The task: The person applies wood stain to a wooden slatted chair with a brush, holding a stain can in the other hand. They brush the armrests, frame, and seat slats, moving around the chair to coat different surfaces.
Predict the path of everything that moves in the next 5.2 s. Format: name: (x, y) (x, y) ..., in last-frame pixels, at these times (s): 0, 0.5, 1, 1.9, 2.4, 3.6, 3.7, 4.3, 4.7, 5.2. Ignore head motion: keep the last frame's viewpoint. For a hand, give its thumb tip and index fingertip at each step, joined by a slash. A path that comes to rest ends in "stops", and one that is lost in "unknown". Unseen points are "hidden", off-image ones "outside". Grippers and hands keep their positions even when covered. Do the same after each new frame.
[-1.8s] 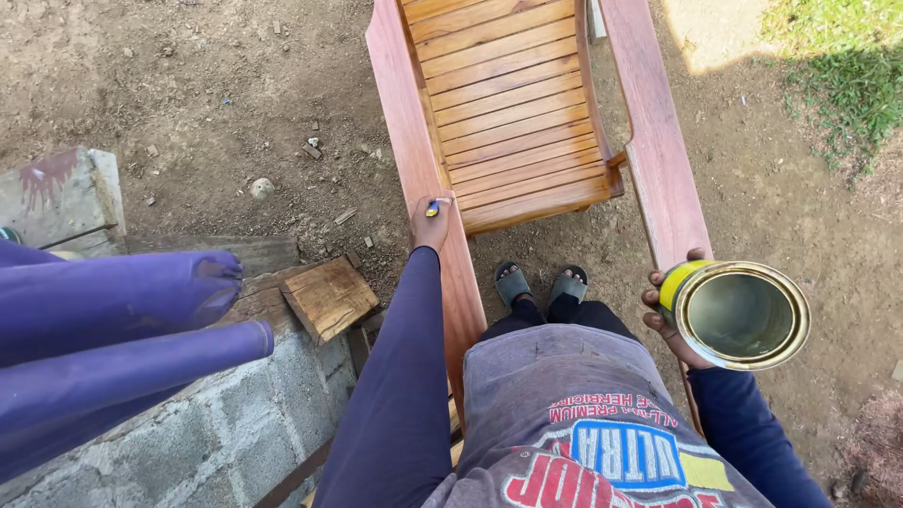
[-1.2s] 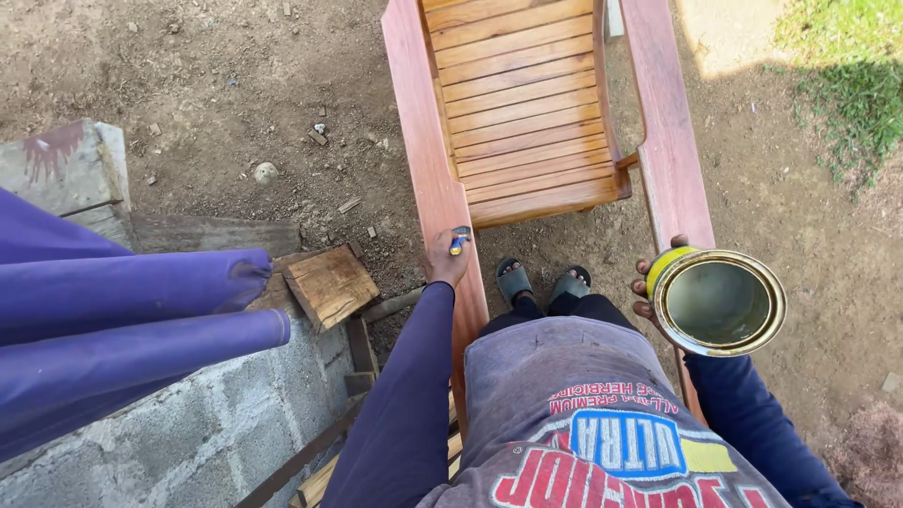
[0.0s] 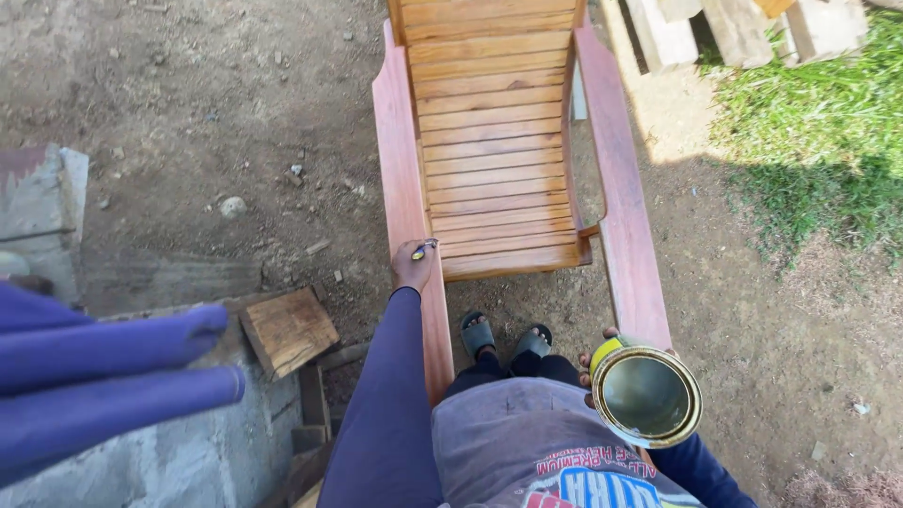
paintbrush with blue and yellow handle: (423, 250) (399, 294) (384, 234) (398, 327) (401, 241) (415, 241) (414, 247) (416, 240) (416, 259) (394, 281)
open green and yellow stain can: (643, 392) (620, 383) (631, 386) (610, 385) (629, 397) (618, 389) (617, 388) (619, 391) (615, 386) (612, 393)
left hand: (427, 246)/(424, 244) (402, 288)/(402, 291) (392, 229)/(386, 228) (404, 324)/(397, 324) (409, 239)/(402, 238) (425, 239)/(418, 239) (425, 244)/(418, 244) (426, 239)/(415, 240) (423, 255)/(418, 254) (403, 278)/(393, 278)
right hand: (675, 348)/(606, 334) (646, 334)/(577, 325) (661, 336)/(588, 330) (637, 333)/(568, 328) (666, 354)/(594, 341) (654, 343)/(584, 331) (650, 339)/(581, 329) (656, 346)/(586, 334) (648, 338)/(581, 329) (641, 342)/(574, 335)

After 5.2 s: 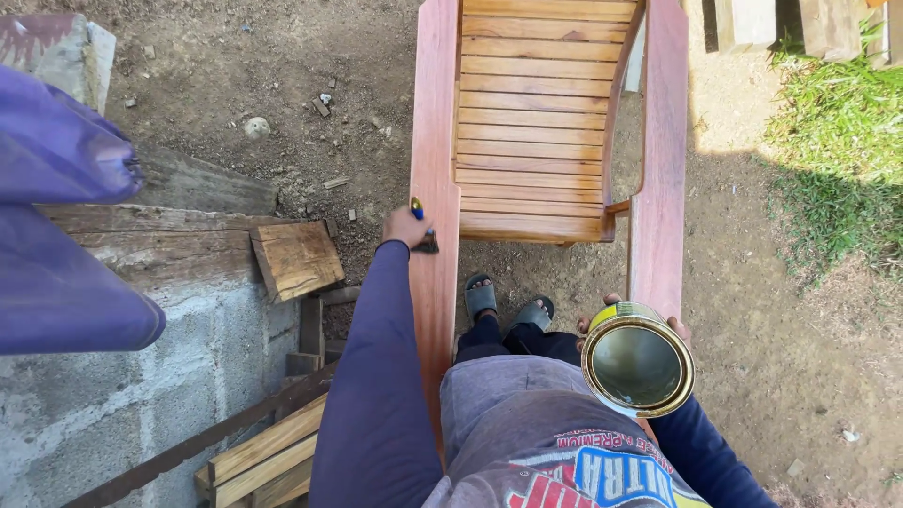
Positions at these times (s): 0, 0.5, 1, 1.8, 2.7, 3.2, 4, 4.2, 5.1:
paintbrush with blue and yellow handle: (422, 224) (424, 218) (421, 324) (420, 326) (427, 366) (386, 307) (399, 392) (404, 402) (472, 408)
open green and yellow stain can: (636, 361) (641, 369) (627, 371) (651, 405) (625, 408) (608, 437) (615, 456) (604, 452) (718, 493)
left hand: (432, 223)/(422, 221) (428, 218)/(426, 211) (427, 324)/(420, 312) (432, 326)/(427, 323) (436, 364)/(435, 354) (392, 307)/(388, 310) (407, 392)/(405, 384) (413, 408)/(401, 402) (481, 412)/(472, 399)
right hand: (678, 315)/(606, 299) (681, 323)/(609, 306) (664, 321)/(589, 309) (684, 356)/(608, 346) (663, 363)/(589, 348) (646, 393)/(574, 375) (665, 420)/(589, 391) (657, 413)/(586, 388) (787, 472)/(711, 429)

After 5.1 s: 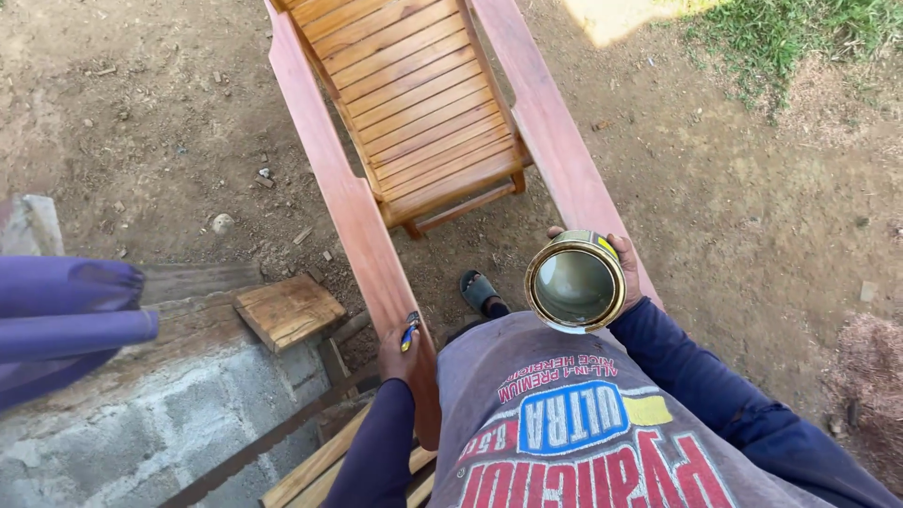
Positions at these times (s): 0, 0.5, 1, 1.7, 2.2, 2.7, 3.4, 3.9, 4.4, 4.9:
paintbrush with blue and yellow handle: (409, 330) (473, 317) (587, 226) (605, 266) (611, 272) (641, 306) (575, 190) (617, 257) (648, 310) (624, 290)
open green and yellow stain can: (576, 282) (709, 313) (778, 336) (780, 326) (787, 324) (777, 336) (727, 393) (745, 435) (757, 457) (761, 495)
left hand: (416, 330)/(408, 324) (489, 312)/(478, 315) (593, 231)/(585, 227) (613, 272)/(609, 267) (616, 273)/(612, 259) (652, 312)/(644, 308) (582, 194)/(578, 186) (619, 263)/(622, 247) (654, 320)/(651, 313) (624, 290)/(625, 276)
right hand: (614, 232)/(551, 233) (748, 258)/(670, 251) (828, 297)/(753, 273) (834, 289)/(761, 271) (839, 289)/(768, 264) (837, 306)/(762, 277) (795, 390)/(742, 337) (820, 447)/(767, 384) (831, 469)/(782, 401) outside/(791, 441)

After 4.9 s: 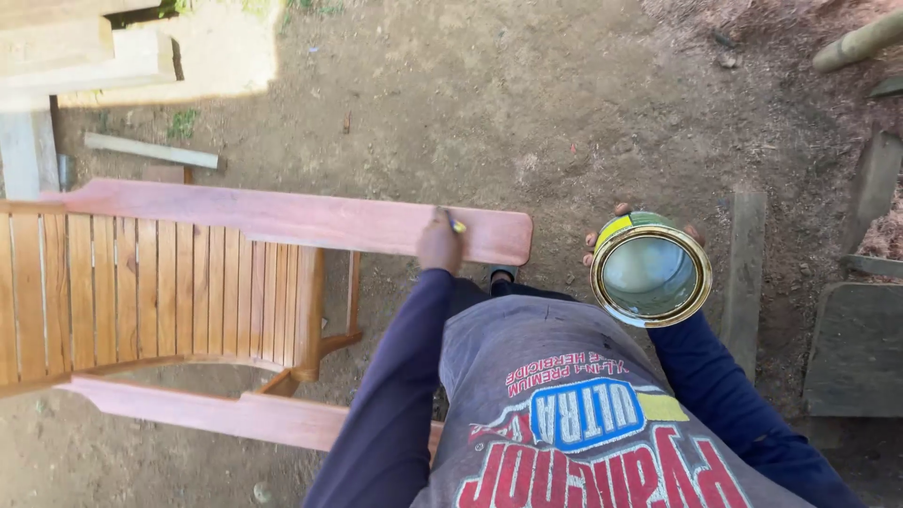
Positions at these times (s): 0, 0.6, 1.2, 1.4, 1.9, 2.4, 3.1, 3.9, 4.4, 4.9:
paintbrush with blue and yellow handle: (454, 223) (474, 218) (393, 232) (456, 248) (398, 254) (333, 336) (303, 298) (291, 297) (299, 383) (311, 331)
open green and yellow stain can: (650, 271) (647, 258) (597, 250) (590, 248) (540, 235) (411, 263) (310, 322) (327, 302) (313, 345) (316, 356)
left hand: (453, 224)/(442, 214) (480, 218)/(472, 213) (396, 235)/(383, 225) (459, 255)/(451, 240) (405, 252)/(399, 248) (333, 326)/(328, 328) (300, 295)/(299, 292) (288, 295)/(288, 294) (299, 379)/(297, 381) (315, 330)/(309, 333)
right hand: (696, 223)/(622, 208) (692, 209)/(619, 201) (629, 197)/(561, 203) (617, 191)/(546, 196) (552, 178)/(487, 197) (396, 211)/(354, 243) (279, 286)/(281, 313) (307, 264)/(298, 298) (281, 317)/(289, 344) (285, 328)/(292, 355)

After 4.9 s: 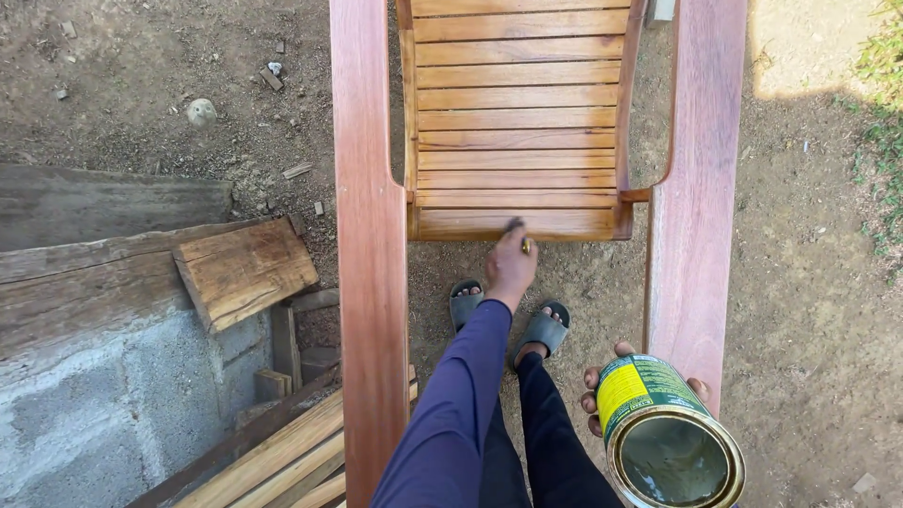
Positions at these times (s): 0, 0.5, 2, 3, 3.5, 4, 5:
paintbrush with blue and yellow handle: (522, 238) (461, 246) (521, 255) (621, 254) (473, 259) (471, 231) (448, 326)
open green and yellow stain can: (665, 433) (654, 435) (694, 461) (742, 458) (710, 448) (645, 439) (580, 311)
left hand: (527, 246)/(518, 233) (464, 254)/(461, 239) (526, 261)/(523, 245) (628, 264)/(629, 244) (480, 267)/(474, 251) (479, 235)/(470, 217) (448, 330)/(450, 312)
right hand: (703, 376)/(618, 347) (685, 377)/(608, 349) (732, 403)/(648, 374) (778, 407)/(695, 372) (742, 390)/(663, 363) (678, 382)/(605, 358) (633, 269)/(566, 243)

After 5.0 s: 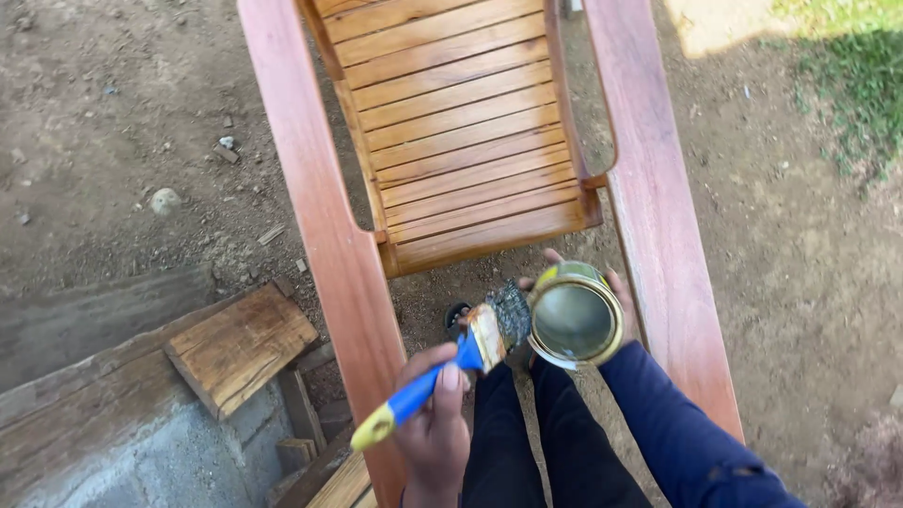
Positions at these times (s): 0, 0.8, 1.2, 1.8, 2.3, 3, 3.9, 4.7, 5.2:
paintbrush with blue and yellow handle: (449, 368) (535, 348) (524, 347) (432, 322) (420, 278) (400, 293) (412, 266) (419, 252) (409, 243)
open green and yellow stain can: (574, 316) (534, 314) (529, 321) (597, 361) (609, 389) (607, 400) (607, 415) (594, 411) (588, 410)
left hand: (449, 373)/(447, 353) (555, 343)/(548, 327) (545, 342)/(538, 327) (425, 321)/(434, 316) (434, 279)/(416, 270) (415, 291)/(397, 278) (419, 269)/(400, 252) (434, 258)/(410, 249) (411, 246)/(404, 241)
right hand: (614, 266)/(546, 253) (571, 269)/(506, 256) (570, 273)/(508, 260) (631, 319)/(568, 300) (634, 341)/(572, 325) (629, 346)/(567, 333) (626, 358)/(566, 349) (613, 353)/(552, 345) (602, 350)/(545, 345)

